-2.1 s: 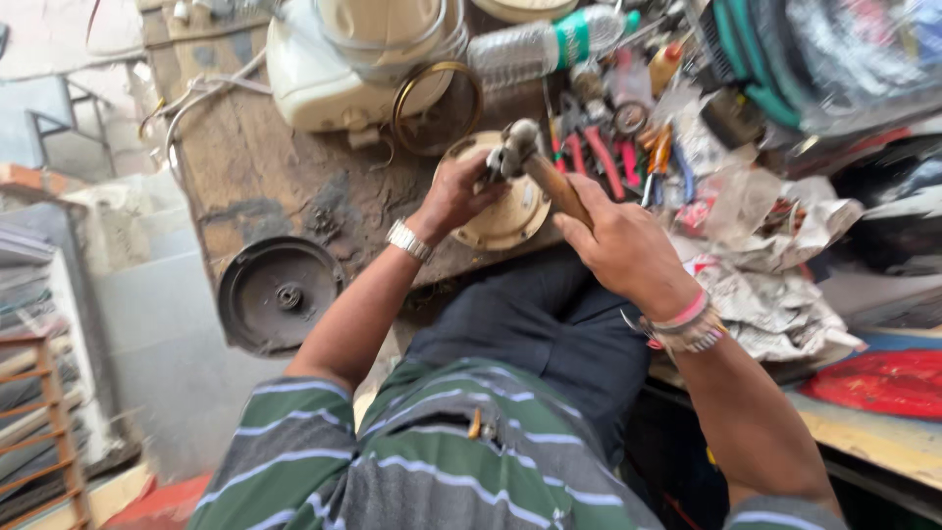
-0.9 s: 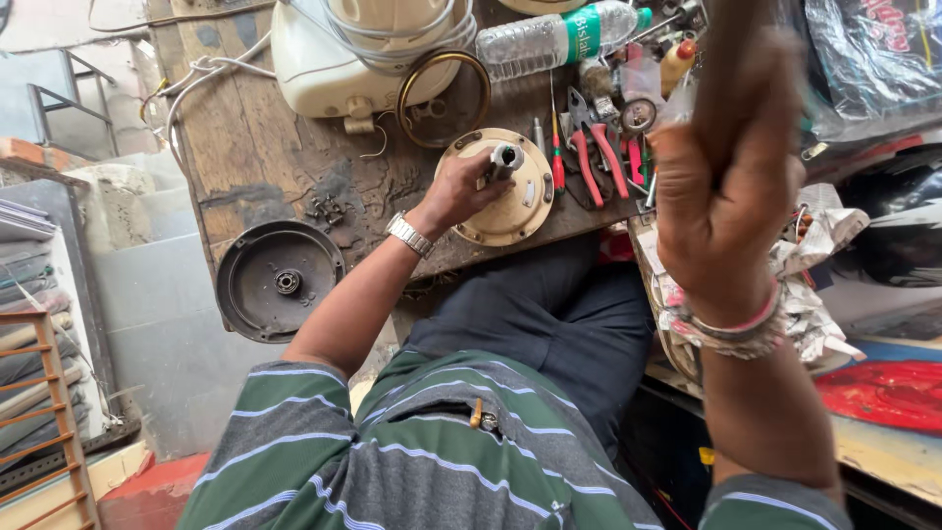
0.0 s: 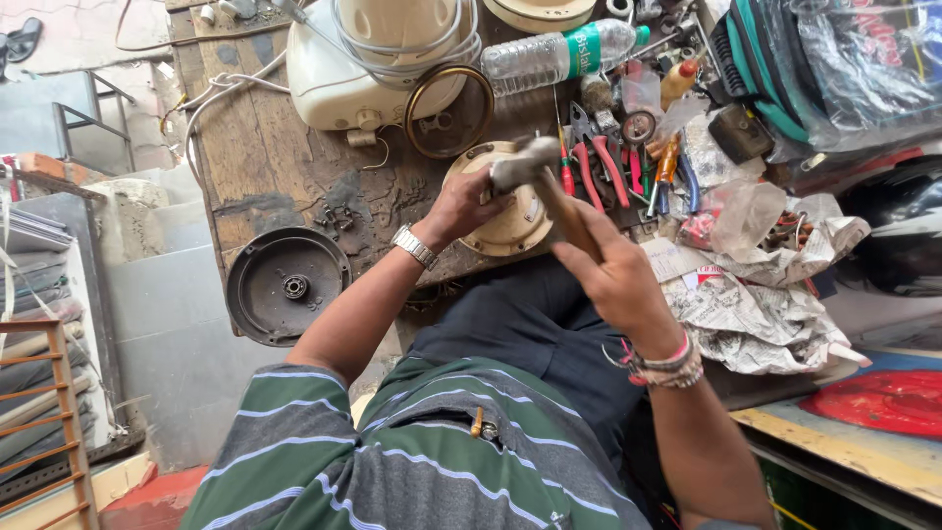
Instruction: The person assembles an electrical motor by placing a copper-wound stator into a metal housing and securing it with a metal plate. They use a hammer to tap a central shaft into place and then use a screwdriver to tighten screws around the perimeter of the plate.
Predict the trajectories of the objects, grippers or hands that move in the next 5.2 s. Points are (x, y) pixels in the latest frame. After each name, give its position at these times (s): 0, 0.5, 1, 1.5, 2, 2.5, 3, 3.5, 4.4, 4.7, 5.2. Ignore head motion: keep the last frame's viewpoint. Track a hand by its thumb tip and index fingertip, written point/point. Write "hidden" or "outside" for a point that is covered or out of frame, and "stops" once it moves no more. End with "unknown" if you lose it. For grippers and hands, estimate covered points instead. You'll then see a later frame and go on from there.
ball-peen hammer with wooden handle: (553, 196) (596, 254) stops
short steel pipe: (490, 185) (429, 99) (390, 178) (377, 167) stops
cream motor plate with copper-wound stator: (500, 200) (500, 200) (500, 200) (497, 198) (497, 204) (504, 215) (504, 208) (491, 207) (465, 224) (456, 219) (448, 222)
brass-coloured metal ring: (449, 110) (449, 110) (449, 110) (449, 110) (449, 110) (449, 110) (449, 110) (449, 110) (449, 110) (446, 109) (493, 121)
left hand: (509, 200)/(505, 174) (452, 122)/(440, 113) (375, 192)/(373, 183) (520, 186)/(463, 141) (487, 163)/(518, 185) (483, 172)/(524, 187) (484, 172)/(524, 201) (470, 172)/(502, 191) (441, 191)/(487, 210) (432, 198)/(482, 213) (443, 210)/(484, 218)
right hand: (560, 249)/(573, 200) (595, 287)/(607, 258) (585, 302)/(608, 275) (564, 331)/(575, 307) (546, 301)/(572, 264) (493, 270)/(515, 209) (542, 254)/(525, 306) (539, 299)/(523, 308) (540, 164)/(541, 151) (456, 94)/(450, 43) (521, 93)/(528, 87)

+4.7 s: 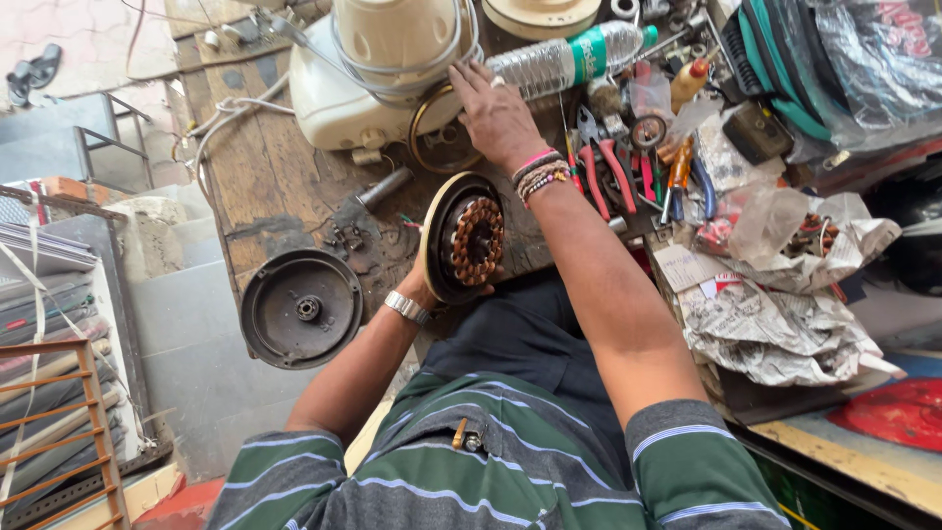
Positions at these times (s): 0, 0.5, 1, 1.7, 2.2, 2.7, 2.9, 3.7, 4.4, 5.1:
cream motor plate with copper-wound stator: (464, 237) (456, 240) (487, 225) (494, 236) (489, 236) (488, 235) (487, 236) (489, 237) (488, 241) (470, 224)
brass-coloured metal ring: (450, 128) (499, 137) (539, 194) (501, 236) (500, 240) (502, 240) (498, 242) (489, 237) (494, 243) (477, 221)
left hand: (439, 215)/(491, 229) (451, 227)/(492, 234) (481, 223)/(523, 203) (454, 226)/(516, 213) (472, 211)/(504, 195) (471, 209)/(508, 196) (470, 211)/(505, 196) (474, 206)/(532, 218) (468, 221)/(514, 217) (472, 205)/(506, 235)
right hand: (460, 114)/(452, 65) (526, 108)/(532, 102) (589, 182)/(597, 168) (537, 232)/(559, 203) (459, 298)/(503, 189) (460, 295)/(516, 189) (450, 287)/(522, 199) (569, 267)/(572, 248) (491, 344)/(490, 307) (545, 345)/(539, 327)

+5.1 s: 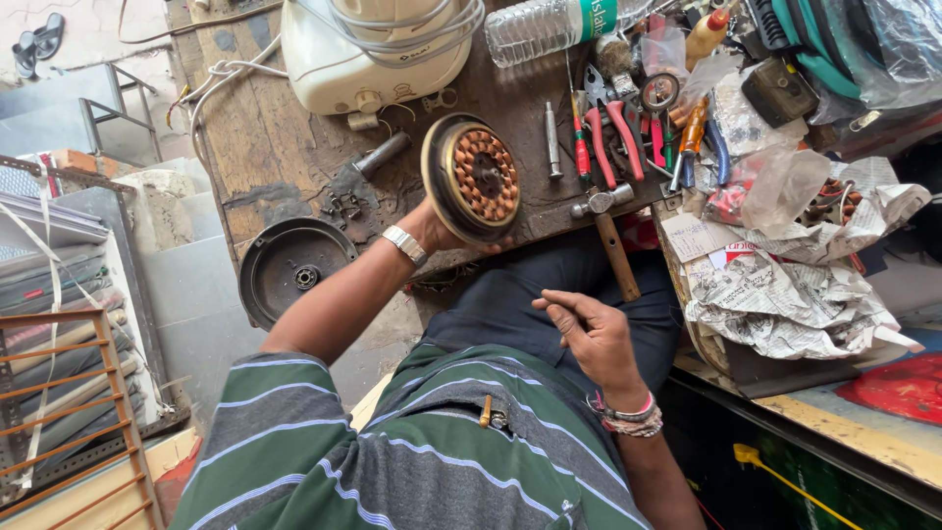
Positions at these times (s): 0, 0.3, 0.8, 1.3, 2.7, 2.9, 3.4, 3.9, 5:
cream motor plate with copper-wound stator: (474, 178) (468, 158) (478, 148) (498, 134) (498, 134) (498, 134) (498, 134) (498, 134) (470, 160)
brass-coloured metal ring: (481, 177) (471, 152) (480, 143) (497, 133) (497, 133) (497, 133) (497, 133) (497, 133) (474, 162)
round maroon motor housing with dark interior: (296, 272) (296, 272) (296, 272) (296, 272) (489, 227) (581, 226) (614, 238) (609, 234) (632, 242)
left hand: (477, 167)/(513, 198) (439, 157)/(480, 193) (437, 152)/(470, 177) (465, 234)/(481, 253) (445, 190)/(435, 184) (540, 190)/(516, 182) (488, 217)/(490, 223) (496, 224)/(505, 243) (447, 149)/(492, 139)
right hand: (551, 308)/(545, 289) (701, 343)/(705, 323) (870, 429)/(896, 416) unknown

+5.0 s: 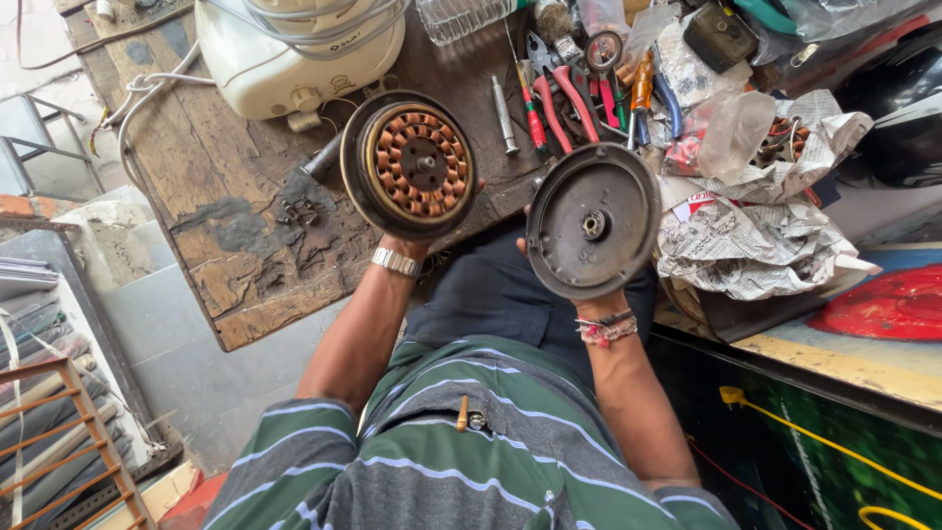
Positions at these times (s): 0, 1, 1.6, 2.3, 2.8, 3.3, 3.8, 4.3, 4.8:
ball-peen hammer with wooden handle: (580, 222) (580, 222) (580, 222) (580, 222) (577, 215) (575, 210) (503, 234) (493, 248) (487, 250)
cream motor plate with copper-wound stator: (412, 163) (494, 200) (495, 206) (480, 222) (379, 221) hidden hidden hidden hidden
round maroon motor housing with dark interior: (593, 221) (539, 194) (550, 198) (540, 210) (469, 211) (439, 202) (445, 197) (451, 191) (457, 186)
left hand: (397, 150)/(442, 133) (471, 169)/(490, 140) (473, 171)/(491, 147) (480, 178)/(511, 155) (458, 186)/(502, 167) (435, 172)/(494, 165) unknown
right hand: (618, 198)/(563, 175) (568, 175)/(520, 150) (580, 184)/(531, 159) (565, 236)/(554, 140) (513, 220)/(553, 162) (565, 235)/(577, 213) (509, 267)/(517, 248) (499, 281)/(509, 257) (494, 284)/(507, 261)

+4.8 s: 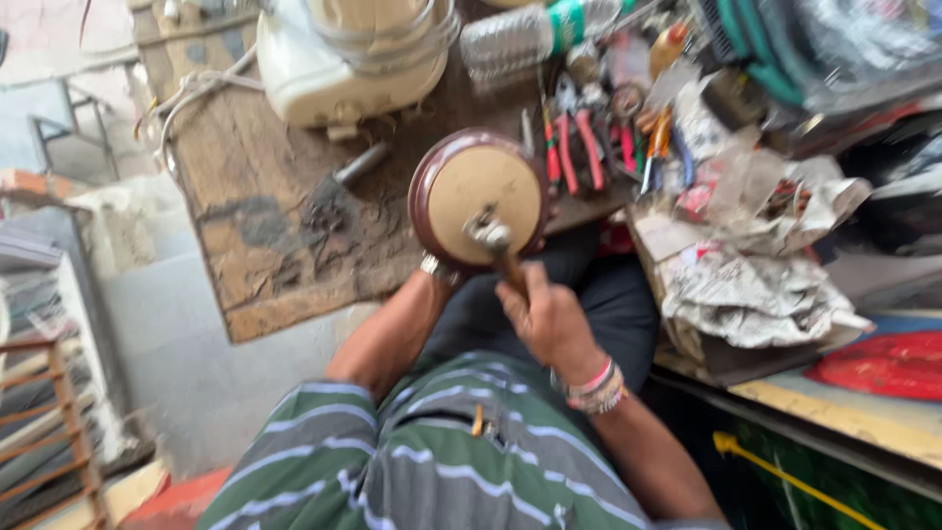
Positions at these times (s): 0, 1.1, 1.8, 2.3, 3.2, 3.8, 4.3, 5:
ball-peen hammer with wooden handle: (505, 259) (596, 330) (523, 250) (543, 233) (592, 287) (581, 232) (587, 198) (608, 199)
cream motor plate with copper-wound stator: hidden hidden hidden hidden (468, 175) (466, 186) (473, 185) (465, 194)
left hand: (460, 175)/(520, 171) (467, 173)/(520, 164) (466, 172)/(521, 171) (471, 169)/(508, 154) (462, 159)/(454, 123) (470, 171)/(459, 136) (478, 165)/(461, 130) (412, 167)/(411, 158)
right hand: (506, 294)/(520, 273) (537, 321)/(546, 319) (523, 274)/(542, 256) (539, 272)/(557, 250) (575, 309)/(587, 310) (588, 260)/(598, 230) (583, 221)/(595, 194) (511, 207)/(523, 192)

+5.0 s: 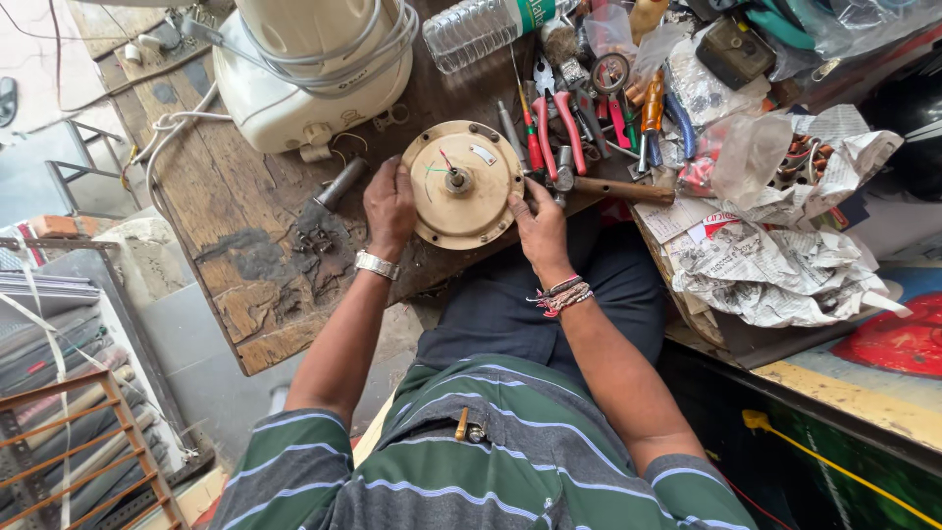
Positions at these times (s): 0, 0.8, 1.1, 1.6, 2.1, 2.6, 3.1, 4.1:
cream motor plate with copper-wound stator: (461, 184) (474, 166) (474, 165) (475, 167) (474, 167) (475, 167) (468, 176) (468, 176)
left hand: (401, 163)/(400, 153) (413, 164)/(412, 150) (414, 168)/(412, 148) (414, 164)/(412, 149) (413, 173)/(410, 150) (413, 168)/(410, 146) (282, 189)/(276, 180) (323, 224)/(319, 218)
right hand: (510, 193)/(521, 174) (527, 181)/(538, 161) (529, 183)/(539, 162) (526, 190)/(544, 164) (531, 186)/(540, 167) (532, 189)/(543, 168) (543, 205)/(548, 186) (539, 207)/(539, 196)

